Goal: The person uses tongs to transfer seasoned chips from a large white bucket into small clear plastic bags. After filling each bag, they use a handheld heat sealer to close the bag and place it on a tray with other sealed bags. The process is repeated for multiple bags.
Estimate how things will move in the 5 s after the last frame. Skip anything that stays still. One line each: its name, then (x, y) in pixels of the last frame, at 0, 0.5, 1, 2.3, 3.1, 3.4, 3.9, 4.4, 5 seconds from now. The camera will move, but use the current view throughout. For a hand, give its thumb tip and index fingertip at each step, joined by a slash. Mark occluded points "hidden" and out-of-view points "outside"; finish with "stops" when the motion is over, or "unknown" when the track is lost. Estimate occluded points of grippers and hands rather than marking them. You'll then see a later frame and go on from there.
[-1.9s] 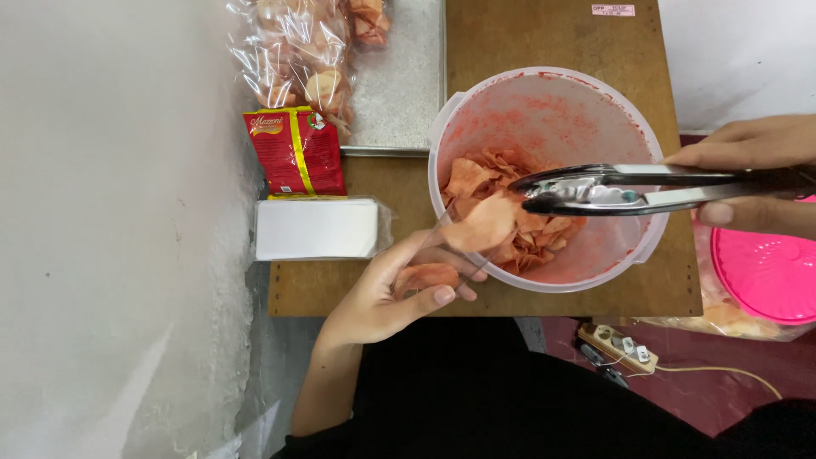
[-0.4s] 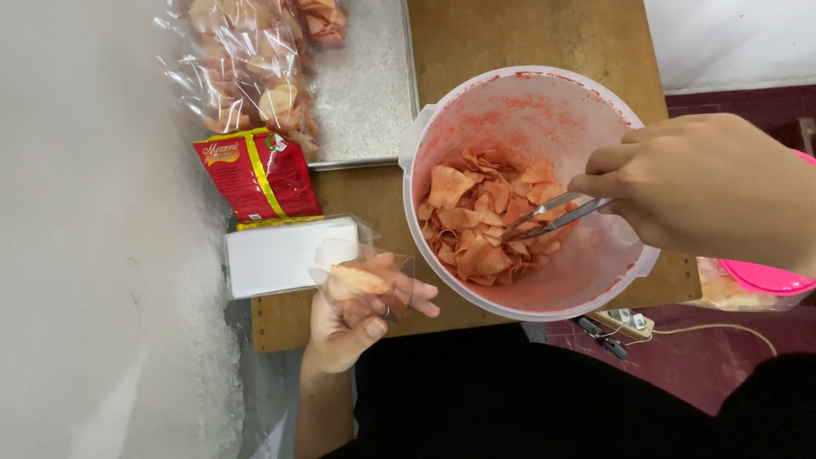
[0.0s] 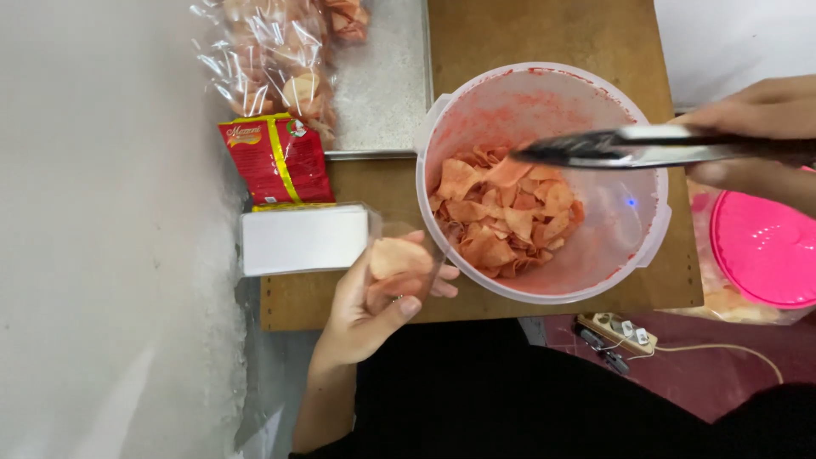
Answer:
metal tongs: (663, 145) (640, 209) (634, 237) (591, 155) (604, 184) (676, 155) (670, 177) (599, 192) (586, 194)
small clear plastic bag of chips: (402, 265) (435, 284) (441, 292) (369, 259) (386, 262) (441, 271) (495, 276) (435, 269) (427, 260)
left hand: (414, 304)/(392, 240) (449, 327)/(454, 278) (452, 339)/(460, 283) (371, 281)/(366, 263) (387, 286)/(383, 248) (442, 304)/(446, 260) (487, 303)/(490, 255) (432, 298)/(429, 248) (424, 288)/(422, 239)
right hand: (700, 177)/(672, 125) (693, 234)/(643, 189) (691, 263)/(637, 210) (645, 157)/(628, 166) (645, 185)/(613, 165) (718, 189)/(670, 147) (717, 205)/(650, 176) (643, 192)/(621, 185) (625, 191)/(593, 182)

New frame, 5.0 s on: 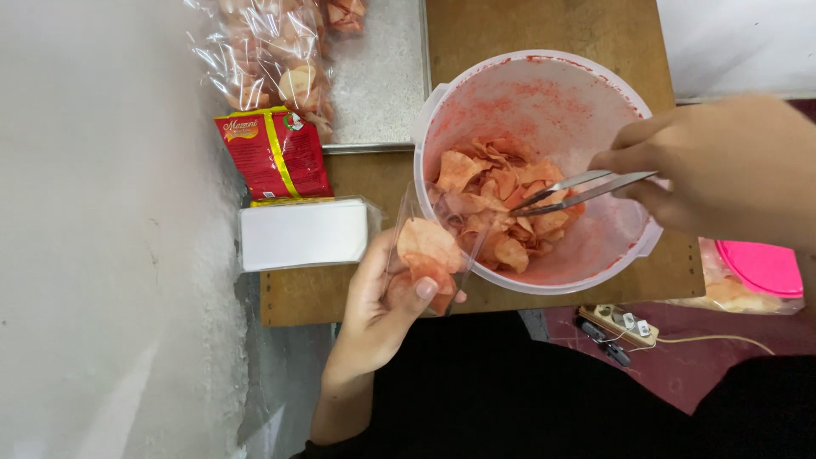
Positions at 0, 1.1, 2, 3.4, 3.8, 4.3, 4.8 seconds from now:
metal tongs: (593, 186) (653, 194) (536, 172) (528, 181) (528, 181) (528, 181) (518, 189)
small clear plastic bag of chips: (433, 255) (459, 261) (357, 250) (498, 261) (505, 269) (499, 272) (401, 285)
left hand: (432, 283)/(428, 234) (457, 300)/(432, 242) (371, 284)/(342, 220) (489, 227)/(478, 215) (509, 240)/(488, 226) (488, 244)/(504, 211) (372, 260)/(378, 251)
right hand: (633, 183)/(600, 175) (740, 223)/(681, 157) (561, 199)/(548, 135) (552, 211)/(545, 195) (538, 245)/(536, 195) (576, 193)/(587, 113) (538, 234)/(540, 168)

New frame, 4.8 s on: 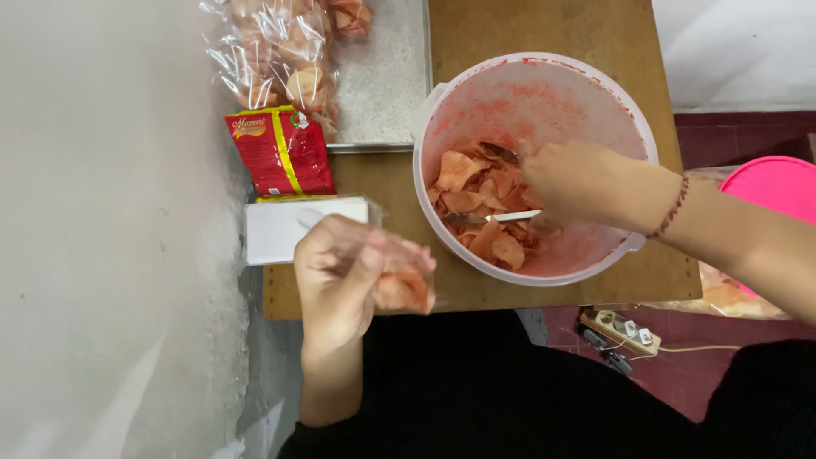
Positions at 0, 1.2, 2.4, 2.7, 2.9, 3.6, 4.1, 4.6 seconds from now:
metal tongs: (516, 191) (556, 204) (530, 189) (541, 180) (568, 176) (580, 169) (585, 200) (595, 194)
small clear plastic bag of chips: (398, 274) (412, 258) (416, 268) (417, 271) (422, 274) (420, 279) (433, 278) (441, 283)
left hand: (370, 248)/(377, 241) (391, 237)/(413, 237) (404, 247)/(426, 245) (408, 253)/(429, 245) (409, 256)/(431, 248) (410, 261)/(430, 245) (429, 278)/(446, 241) (412, 275)/(450, 245)
right hand: (536, 234)/(538, 170) (617, 188)/(572, 186) (579, 185)/(560, 175) (596, 185)/(574, 175) (620, 178)/(577, 157) (640, 167)/(615, 168) (620, 213)/(580, 173) (645, 216)/(600, 160)

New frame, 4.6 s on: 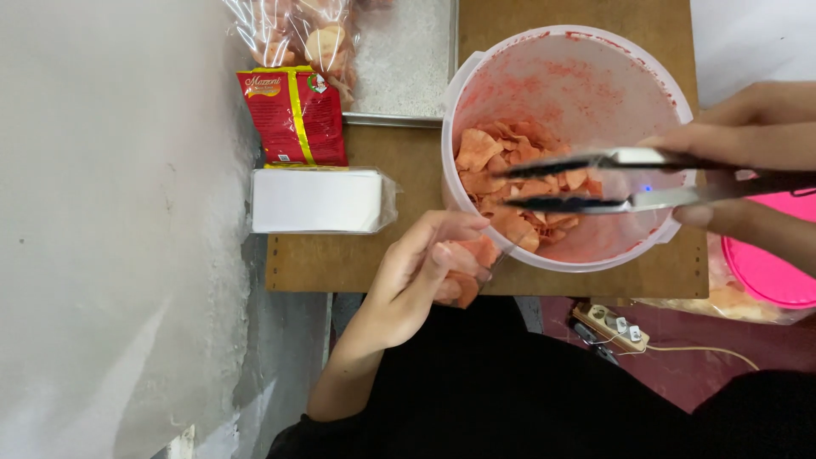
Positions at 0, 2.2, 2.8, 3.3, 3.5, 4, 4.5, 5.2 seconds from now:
metal tongs: (637, 180) hidden (542, 171) (549, 170) stops
small clear plastic bag of chips: (468, 261) (451, 253) (441, 250) (465, 249) (502, 249) (528, 279) (545, 285) (509, 281)
left hand: (441, 250)/(477, 223) (428, 233)/(471, 217) (408, 221)/(454, 210) (436, 226)/(454, 189) (463, 237)/(490, 221) (505, 258)/(523, 232) (538, 278)/(528, 260) (520, 260)/(504, 244)

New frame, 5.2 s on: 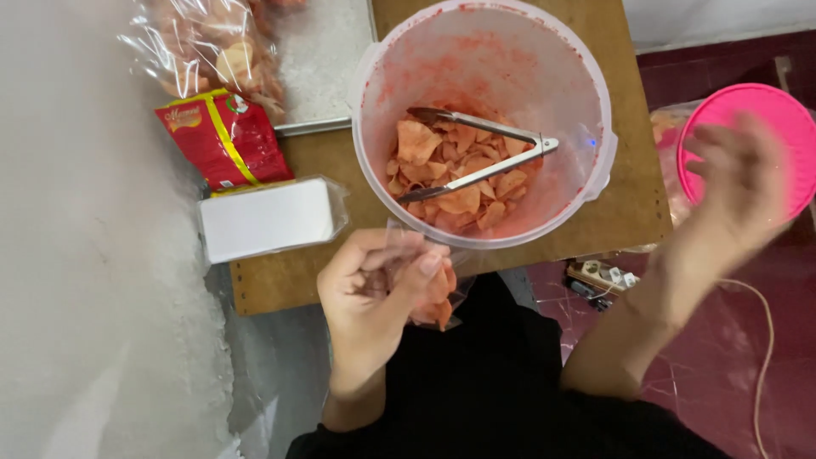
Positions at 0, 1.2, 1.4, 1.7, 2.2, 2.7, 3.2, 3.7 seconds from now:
small clear plastic bag of chips: (431, 280) (418, 225) (418, 213) (420, 198) (418, 207) (414, 210) (441, 240) (405, 232)
white and gray handheld heat sealer: hidden (582, 168) (573, 164) (568, 164) (557, 165) (664, 107) (668, 172) (778, 89)
left hand: (437, 258)/(421, 245) (416, 174)/(397, 152) (411, 185)/(395, 134) (391, 155)/(404, 137) (396, 166)/(407, 152) (396, 184)/(408, 165) (441, 225)/(457, 201) (397, 213)/(408, 195)
right hand: (702, 153)/(722, 126) (522, 199)/(553, 148) (467, 179)/(540, 151) (472, 164)/(551, 136) (458, 167)/(536, 137) (661, 157)/(681, 37) (603, 270)/(661, 106) (774, 92)/(808, 63)

